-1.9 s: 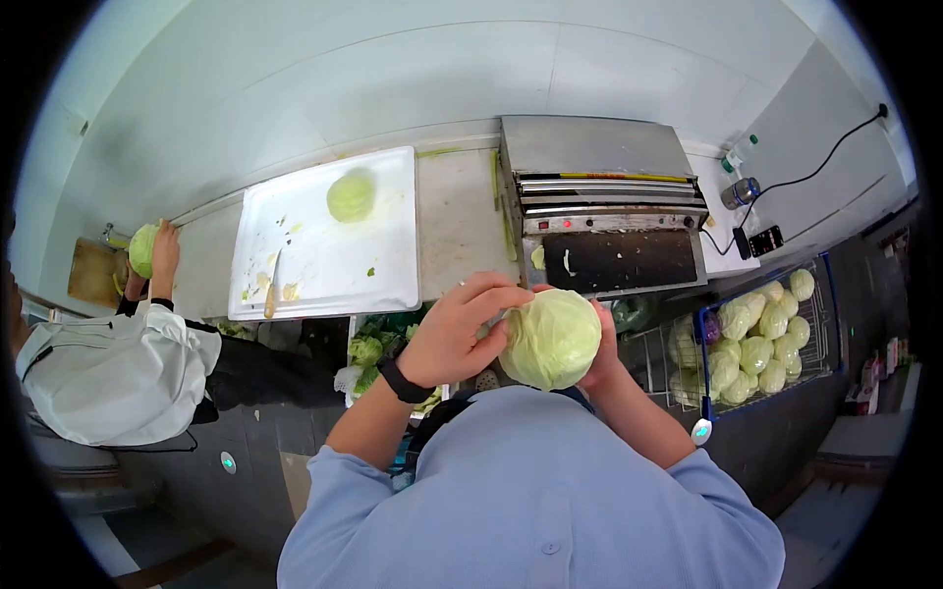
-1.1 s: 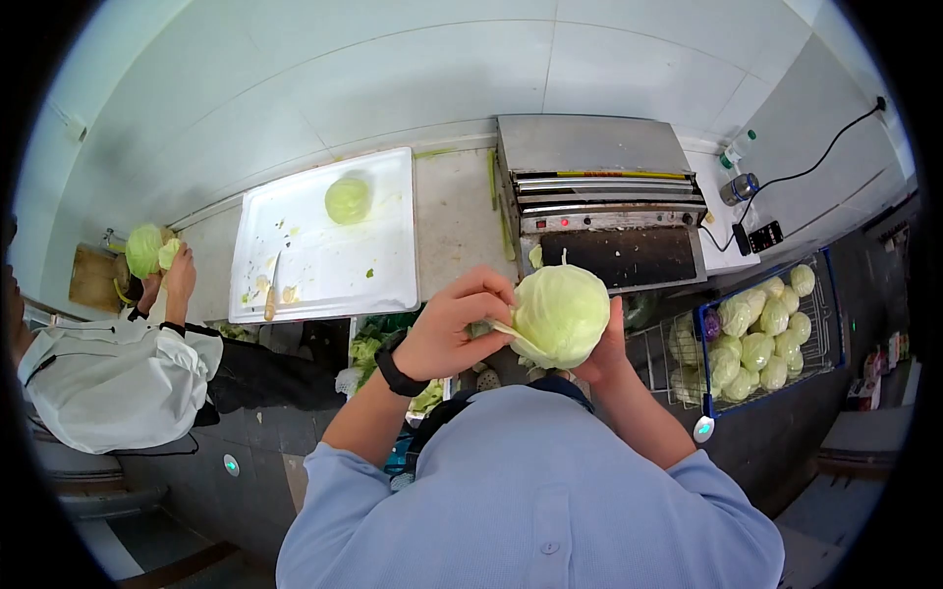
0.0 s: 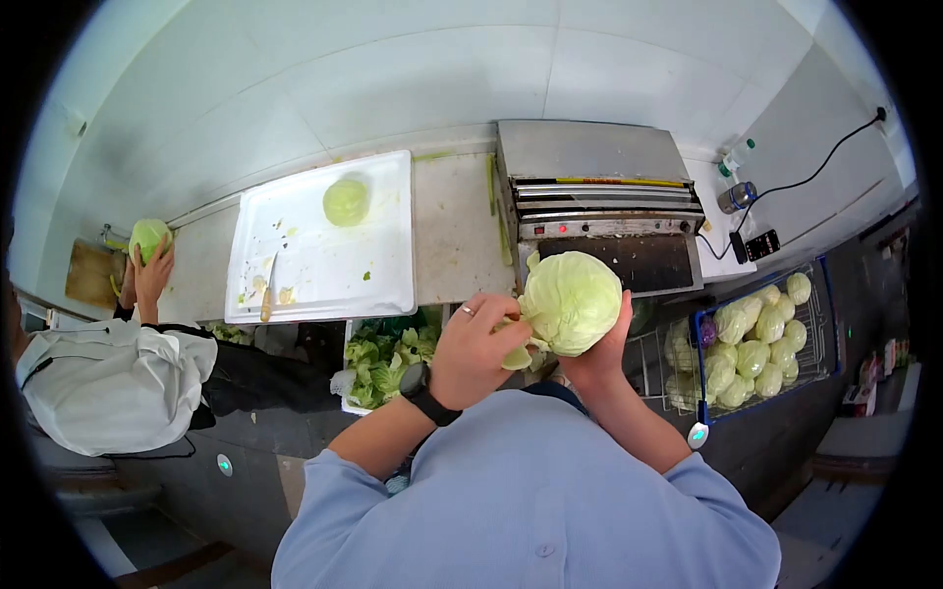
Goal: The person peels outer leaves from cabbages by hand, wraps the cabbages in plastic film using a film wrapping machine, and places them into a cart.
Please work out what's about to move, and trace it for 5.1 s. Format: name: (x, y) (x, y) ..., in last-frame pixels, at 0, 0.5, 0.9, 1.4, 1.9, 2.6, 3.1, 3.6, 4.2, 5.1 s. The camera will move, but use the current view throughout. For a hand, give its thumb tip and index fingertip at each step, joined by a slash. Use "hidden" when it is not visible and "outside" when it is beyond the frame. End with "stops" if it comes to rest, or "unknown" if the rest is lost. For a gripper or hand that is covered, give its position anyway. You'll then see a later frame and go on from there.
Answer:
pale green cabbage: (572, 302) (566, 290) (546, 286) (547, 279) (572, 267) (537, 301) (583, 314) (628, 294) (638, 252) (625, 253)
wooden-handled knife: hidden hidden hidden hidden hidden hidden (704, 209) (704, 209) (705, 194) (728, 233)
outer cabbage leaf: (519, 353) (524, 339) (506, 327) (502, 342) (390, 352) hidden hidden hidden hidden hidden
left hand: (518, 348)/(524, 334) (543, 346)/(529, 322) (522, 329)/(511, 307) (522, 329)/(507, 326) (400, 361)/(380, 346) (508, 355)/(507, 325) (558, 345)/(570, 332) (621, 312)/(643, 243) (639, 289)/(636, 228) (635, 285)/(615, 228)
right hand: (626, 288)/(572, 267) (619, 276)/(565, 259) (577, 293)/(559, 258) (596, 275)/(555, 253) (629, 263)/(560, 244) (590, 287)/(529, 281) (621, 307)/(574, 301) (663, 272)/(617, 277) (712, 212)/(713, 215) (721, 248)/(721, 245)

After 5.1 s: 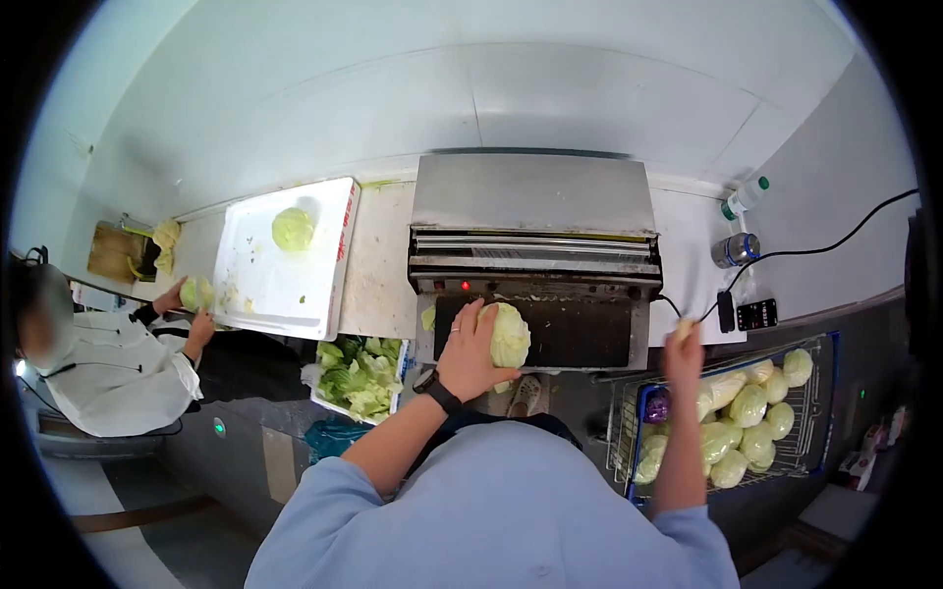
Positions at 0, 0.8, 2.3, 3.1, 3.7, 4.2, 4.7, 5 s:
pale green cabbage: (504, 336) (493, 335) (492, 337) (494, 338) (489, 336) (377, 364) (262, 445) (245, 442)
wooden-handled knife: (688, 312) (527, 370) (524, 358) (698, 285) (675, 264) hidden hidden hidden
left hand: (512, 372)/(494, 306) (502, 365)/(480, 308) (500, 368)/(478, 314) (501, 370)/(479, 313) (495, 365)/(471, 307) (348, 380)/(366, 346) (240, 465)/(254, 435) (225, 462)/(239, 434)
right hand: (669, 332)/(673, 327) (526, 389)/(528, 392) (518, 377)/(527, 382) (698, 311)/(707, 296) (677, 274)/(683, 263) (520, 343)/(522, 320) (347, 371)/(338, 354) (422, 320)/(416, 310)

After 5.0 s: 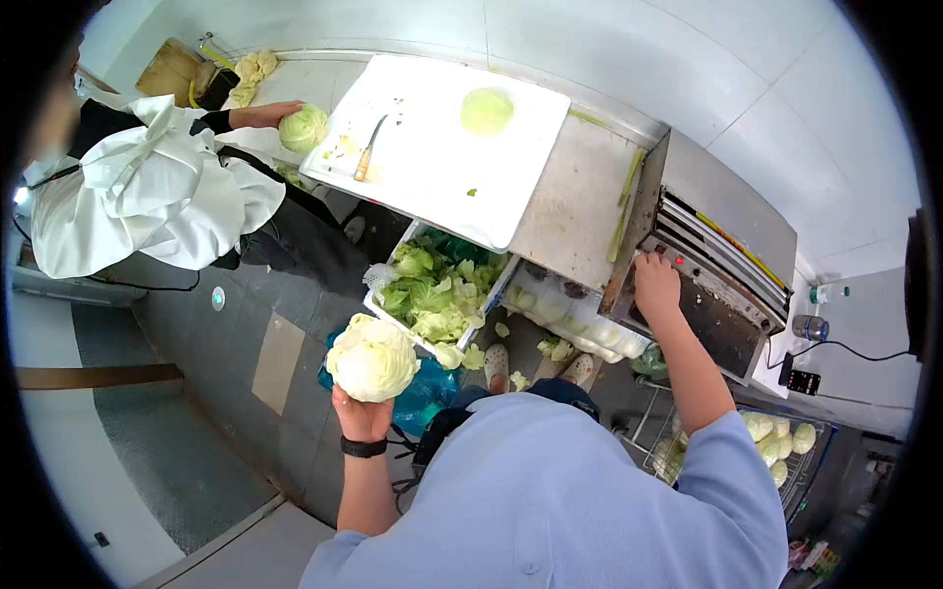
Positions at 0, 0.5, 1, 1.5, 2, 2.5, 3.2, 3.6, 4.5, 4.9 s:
pale green cabbage: (371, 358) (360, 361) (505, 321) (755, 286) (753, 264) (674, 206) (780, 209) (770, 225) (778, 230) (769, 228)
left hand: (332, 386)/(354, 342) (318, 386)/(350, 341) (456, 357)/(482, 279) (665, 239)/(676, 229) (527, 364)/(517, 339) (650, 299)/(617, 247) (776, 227)/(777, 183) (762, 244)/(770, 202) (736, 190)/(742, 184) (714, 211)/(718, 197)
right hand: (642, 277)/(639, 265) (598, 306)/(590, 291) (523, 377)/(542, 326) (787, 305)/(761, 266) (785, 259)/(746, 246) (714, 201)/(655, 195) (780, 237)/(785, 199) (767, 255)/(780, 212) (794, 255)/(805, 232) (768, 253)/(785, 213)

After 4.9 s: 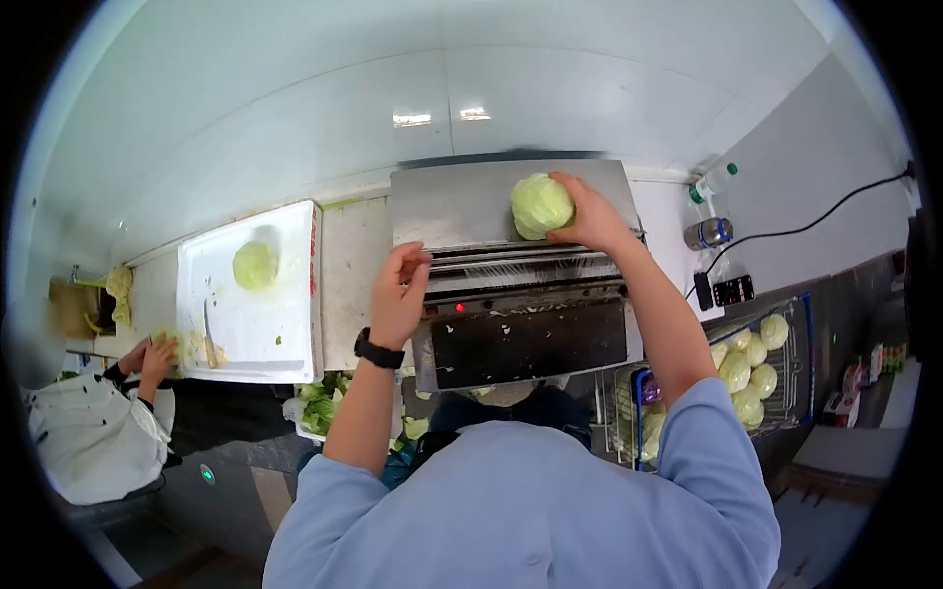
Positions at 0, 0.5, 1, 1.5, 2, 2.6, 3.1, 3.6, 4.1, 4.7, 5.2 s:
clear plastic film: (519, 269) (527, 269) (545, 265) (538, 262) (542, 256) (546, 267) (556, 291) (582, 250) (529, 197) (522, 203) (529, 217)
left hand: (423, 265)/(422, 245) (466, 291)/(470, 282) (468, 286)/(470, 285) (467, 278)/(467, 274) (473, 265)/(473, 256) (479, 283)/(477, 279) (483, 340)/(482, 334) (473, 241)/(468, 237) (461, 140)/(455, 144) (436, 158)/(436, 151) (538, 177)/(536, 173)
right hand: (553, 237)/(554, 174) (575, 226)/(575, 176) (646, 266)/(642, 260) (639, 264)/(638, 263) (637, 253)/(636, 246) (648, 268)/(650, 265) (677, 308)/(682, 305) (734, 231)/(737, 235) (601, 141)/(606, 145) (621, 135)/(619, 131) (562, 175)/(551, 172)

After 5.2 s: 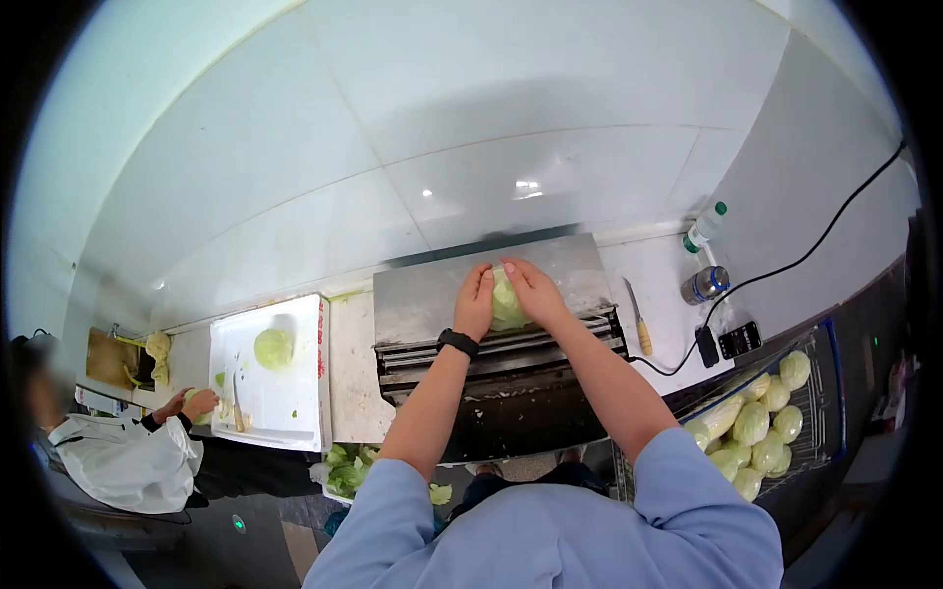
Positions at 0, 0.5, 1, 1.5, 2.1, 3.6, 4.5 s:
pale green cabbage: (505, 297) (509, 297) (509, 299) (508, 296) (509, 331) (525, 370) (527, 409)
clear plastic film: (505, 302) (508, 304) (512, 305) (509, 308) (509, 340) (523, 372) (521, 391)
left hand: (487, 272)/(492, 265) (484, 261)/(482, 262) (487, 264)/(485, 275) (485, 267)/(479, 274) (472, 296)/(494, 313) (485, 353)/(493, 334) (512, 442)/(494, 389)
right hand: (507, 268)/(504, 263) (522, 265)/(528, 249) (545, 252)/(544, 257) (516, 321)/(516, 265) (520, 368)/(513, 307) (527, 408)/(532, 355) (525, 448)/(537, 384)

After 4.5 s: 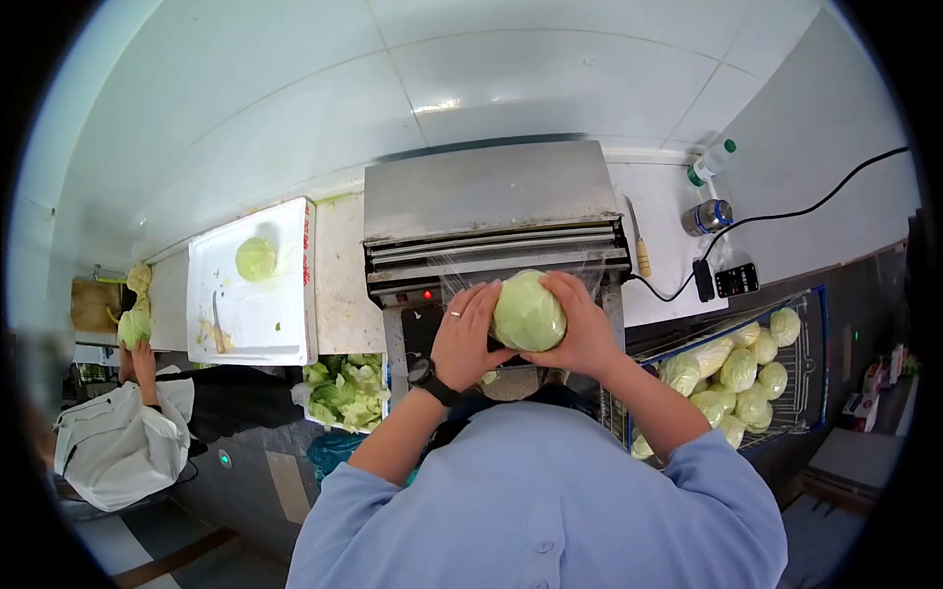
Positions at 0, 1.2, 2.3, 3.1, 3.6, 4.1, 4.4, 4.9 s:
pale green cabbage: (529, 311) (493, 382) (518, 510) (482, 544) (491, 532) (426, 487) (418, 484) (423, 490)
clear plastic film: (526, 287) (474, 366) (512, 509) (482, 544) (491, 532) (457, 505) stops
left hand: (512, 346)/(498, 283) (467, 417)/(462, 358) (478, 482)/(484, 483) (458, 510)/(494, 484) (493, 557)/(468, 507) (399, 511)/(396, 452) (381, 504)/(396, 453) (373, 512)/(403, 457)
right hand: (528, 352)/(546, 279) (495, 399)/(514, 349) (543, 539)/(527, 468) (497, 578)/(493, 506) (493, 554)/(508, 481) (502, 527)/(508, 505) (483, 525)/(493, 519) (495, 499)/(497, 504)

